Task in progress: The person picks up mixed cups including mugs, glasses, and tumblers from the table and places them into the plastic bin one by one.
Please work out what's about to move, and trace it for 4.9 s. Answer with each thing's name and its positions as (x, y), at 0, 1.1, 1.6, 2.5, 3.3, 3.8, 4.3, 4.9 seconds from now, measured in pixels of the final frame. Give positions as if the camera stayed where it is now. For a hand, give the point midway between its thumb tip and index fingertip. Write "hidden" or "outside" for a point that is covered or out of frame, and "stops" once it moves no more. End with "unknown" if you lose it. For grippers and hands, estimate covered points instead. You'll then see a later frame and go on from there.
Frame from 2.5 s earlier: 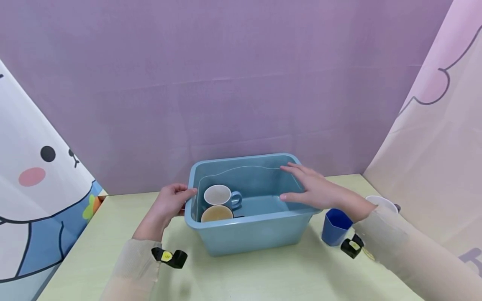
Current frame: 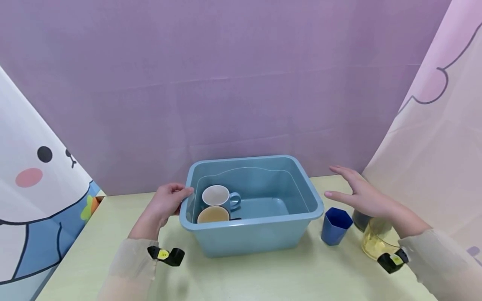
right hand: (328, 180) (352, 181) (361, 184) (373, 191) (373, 194) (371, 198) stops

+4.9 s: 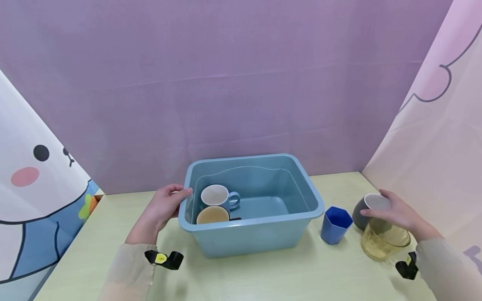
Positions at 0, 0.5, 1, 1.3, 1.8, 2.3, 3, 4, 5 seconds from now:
dark gray mug with white interior: (371, 212) (371, 211) (371, 211) (371, 211) (371, 211) (368, 211) (366, 210) (369, 208) (367, 201)
right hand: (373, 200) (369, 202) (370, 204) (368, 210) (371, 205) (366, 207) (367, 205) (370, 204) (369, 194)

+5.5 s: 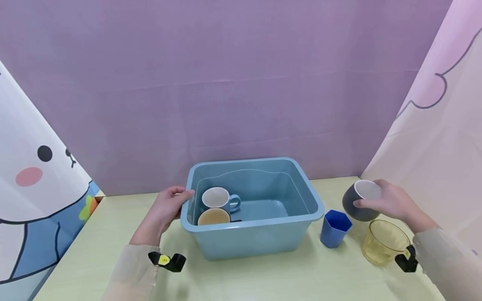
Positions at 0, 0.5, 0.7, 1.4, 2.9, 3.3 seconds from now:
dark gray mug with white interior: (363, 201) (360, 199) (359, 198) (353, 193) (346, 184) (342, 183)
right hand: (362, 193) (360, 192) (359, 191) (353, 187) (346, 178) (342, 176)

